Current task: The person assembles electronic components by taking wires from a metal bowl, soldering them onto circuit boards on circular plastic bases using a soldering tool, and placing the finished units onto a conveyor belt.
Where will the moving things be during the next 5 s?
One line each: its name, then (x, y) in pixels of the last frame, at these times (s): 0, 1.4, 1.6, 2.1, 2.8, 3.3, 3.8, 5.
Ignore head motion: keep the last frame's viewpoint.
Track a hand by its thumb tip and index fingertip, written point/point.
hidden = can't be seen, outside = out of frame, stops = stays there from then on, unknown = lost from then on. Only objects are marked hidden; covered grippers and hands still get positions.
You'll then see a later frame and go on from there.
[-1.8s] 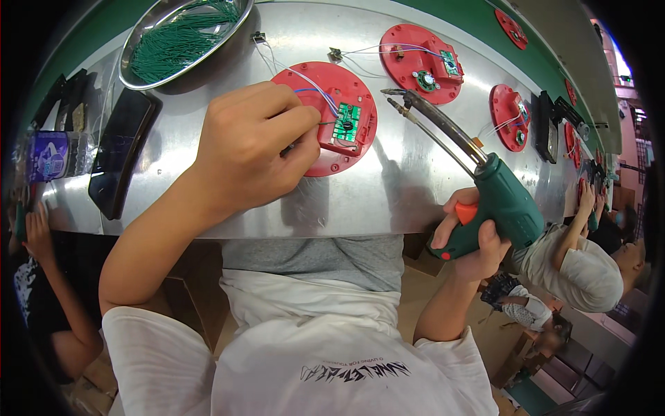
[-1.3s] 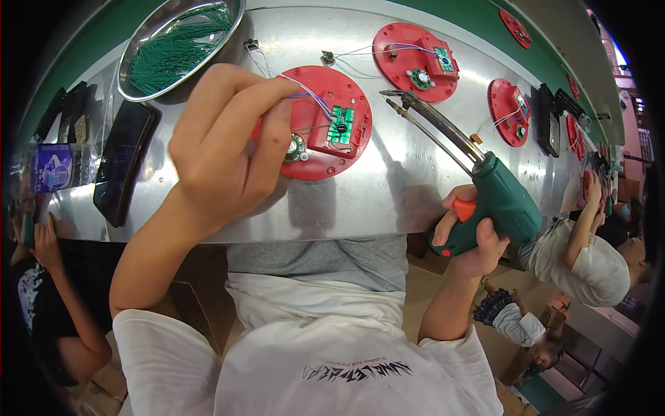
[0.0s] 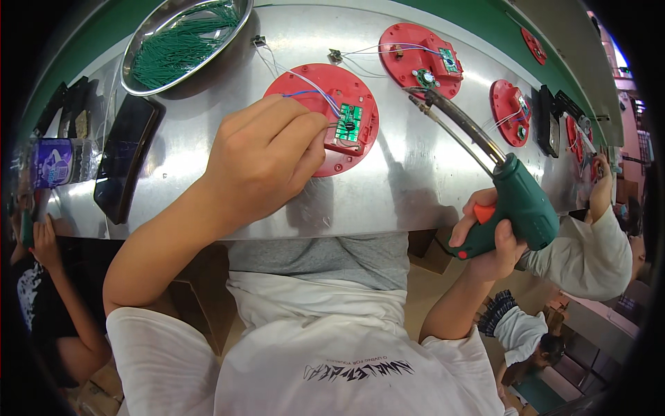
green soldering gun: (517, 196) (477, 206) (497, 209) (528, 171) (536, 178) (537, 177) (540, 184) (532, 188)
red round base with circuit board: (321, 120) (321, 120) (321, 120) (321, 120) (321, 120) (321, 120) (356, 72) outside
left hand: (316, 133)/(320, 126) (316, 134)/(316, 128) (318, 133)/(317, 129) (316, 135)/(316, 130) (317, 134)/(320, 128) (313, 131)/(323, 112) (359, 85)/(363, 35) outside
right hand: (506, 224)/(489, 184) (457, 240)/(452, 210) (480, 242)/(467, 196) (521, 187)/(494, 164) (526, 192)/(500, 166) (529, 192)/(503, 167) (532, 192)/(512, 172) (525, 197)/(506, 175)

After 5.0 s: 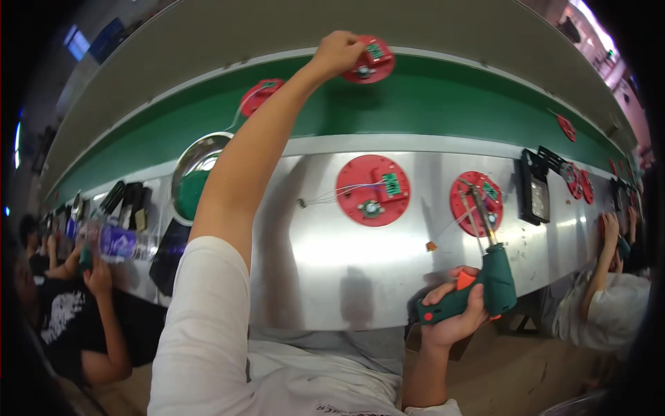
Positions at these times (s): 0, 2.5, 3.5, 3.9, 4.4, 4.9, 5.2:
green soldering gun: (497, 276) (507, 255) (404, 306) (392, 309) (410, 305) (400, 308) (395, 311)
red round base with circuit board: (367, 59) (382, 85) stops
thin green wire: hidden (228, 128) (294, 241) (296, 243) stops
left hand: (363, 50)/(362, 53) (229, 145)/(228, 141) (286, 249)/(283, 244) (291, 250)/(287, 247) stops
right hand: (485, 288)/(469, 270) (504, 252)/(480, 245) (390, 330)/(391, 299) (378, 332)/(375, 309) (389, 328)/(387, 302) (383, 331)/(383, 303) (377, 336)/(379, 307)

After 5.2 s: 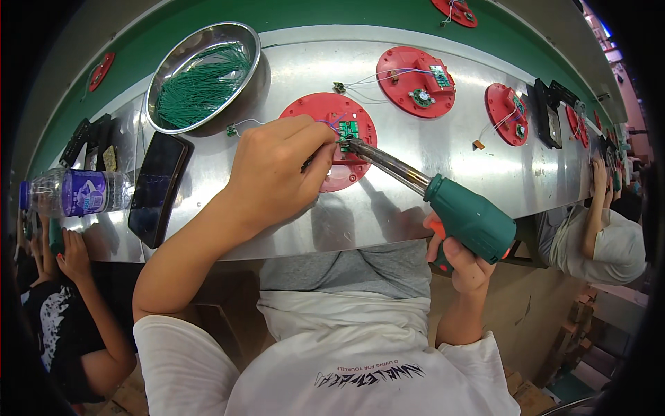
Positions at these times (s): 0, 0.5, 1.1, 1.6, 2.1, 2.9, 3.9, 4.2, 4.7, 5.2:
green soldering gun: (461, 211) (465, 199) (538, 167) (539, 163) (544, 172) (541, 172) (541, 167) (539, 165) (498, 190) (483, 188)
red round base with circuit board: (416, 82) (416, 82) (416, 82) (416, 82) (416, 82) (386, 104) (353, 124) stops
red round base with circuit board: (327, 141) (327, 141) (327, 141) (327, 141) (294, 153) (464, 19) stops
thin green wire: hidden hidden hidden hidden hidden hidden (209, 43) (208, 43) (361, 118) (363, 121)
left hand: (328, 148)/(328, 143) (327, 145)/(330, 138) (327, 146)/(329, 140) (324, 144)/(327, 136) (329, 162)/(353, 111) (375, 135)/(379, 113) (207, 46)/(207, 42) (204, 43)/(206, 39) (349, 131)/(348, 123) (352, 133)/(349, 131)
right hand: (445, 244)/(440, 209) (449, 234)/(444, 203) (531, 183)/(507, 160) (534, 176)/(508, 158) (536, 182)/(515, 164) (534, 179)/(512, 163) (533, 176)/(513, 163) (532, 176)/(513, 162) (482, 213)/(481, 174) (465, 214)/(462, 189)

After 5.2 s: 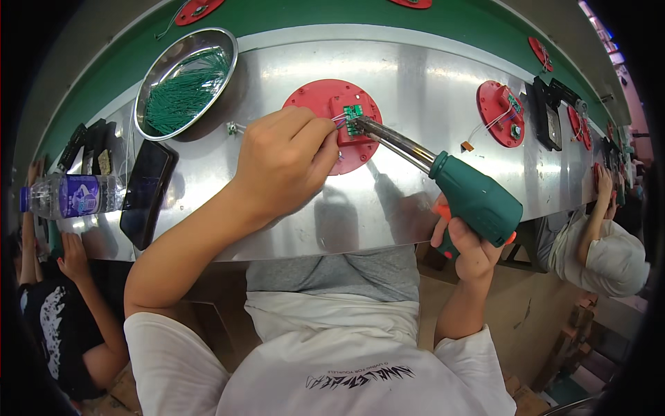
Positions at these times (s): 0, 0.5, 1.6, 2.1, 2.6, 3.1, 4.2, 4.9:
green soldering gun: (470, 193) (488, 188) (480, 192) (527, 160) (540, 186) (531, 177) (540, 174) (482, 183)
red round base with circuit board: (332, 127) (332, 127) (332, 127) (332, 127) (419, 34) (490, 17) stops
red round base with circuit board: (197, 9) (197, 9) (197, 9) (197, 9) (197, 9) (315, 0) (318, 122) (318, 122)
thin green wire: hidden hidden hidden hidden hidden hidden (225, 63) (317, 113)
left hand: (329, 136)/(326, 134) (329, 136)/(327, 132) (330, 138)/(331, 133) (336, 135)/(336, 110) (374, 24)/outside outside (226, 63)/(224, 57) (308, 126)/(307, 123)
right hand: (449, 221)/(447, 194) (471, 217)/(467, 173) (465, 220)/(465, 183) (519, 170)/(498, 158) (529, 188)/(514, 172) (521, 181)/(508, 168) (532, 179)/(511, 166) (458, 205)/(461, 166)

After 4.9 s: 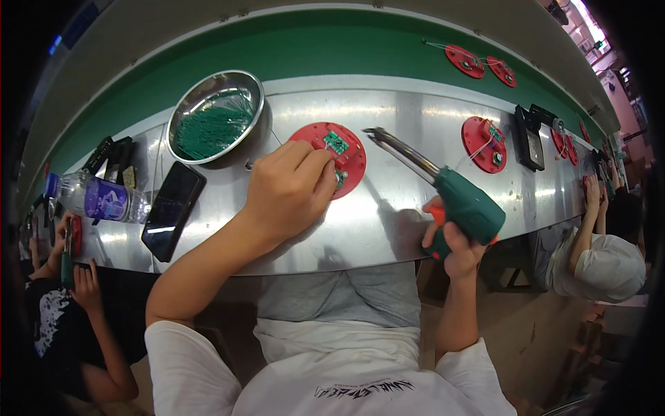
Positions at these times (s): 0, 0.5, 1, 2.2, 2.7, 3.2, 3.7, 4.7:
green soldering gun: (464, 203) (435, 185) (443, 173) (447, 188) (466, 193) (458, 192) (449, 184) (503, 180)
left hand: (323, 162)/(323, 159) (328, 155)/(315, 163) (325, 156)/(319, 154) (327, 156)/(323, 151) (299, 142)/(305, 118) (331, 166)/(333, 156) (331, 164)/(330, 157) (330, 154)/(322, 161)
right hand: (445, 223)/(446, 191) (424, 210)/(419, 199) (436, 200)/(427, 177) (436, 212)/(431, 192) (448, 219)/(448, 178) (447, 221)/(442, 182) (439, 215)/(430, 188) (491, 198)/(475, 179)

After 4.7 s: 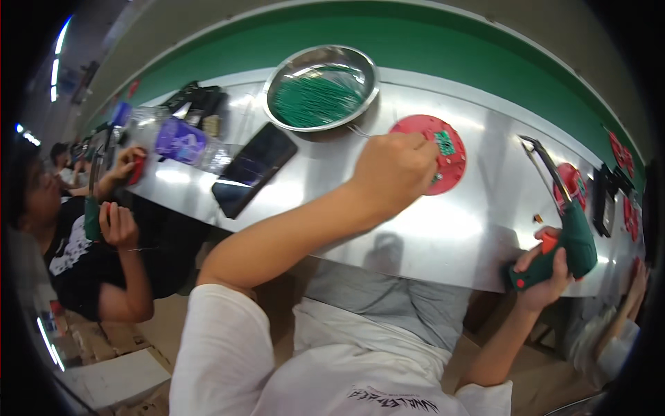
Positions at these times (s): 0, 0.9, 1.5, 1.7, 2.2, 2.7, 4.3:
green soldering gun: (577, 235) (602, 278) (602, 264) (597, 254) (581, 232) stops
red round base with orange connector: (569, 189) (575, 203) (462, 188) (419, 186) stops
left hand: (429, 158)/(419, 163) (574, 186)/(559, 169) (463, 177)/(447, 177) (422, 179)/(415, 171) (351, 86)/(349, 79) (352, 95)/(349, 85) (327, 50)/(336, 52)
right hand: (562, 249)/(552, 225) (595, 272)/(588, 260) (594, 267)/(582, 252) (588, 260)/(578, 242) (572, 242)/(560, 223) (551, 240)/(572, 231) (579, 243)/(559, 228)

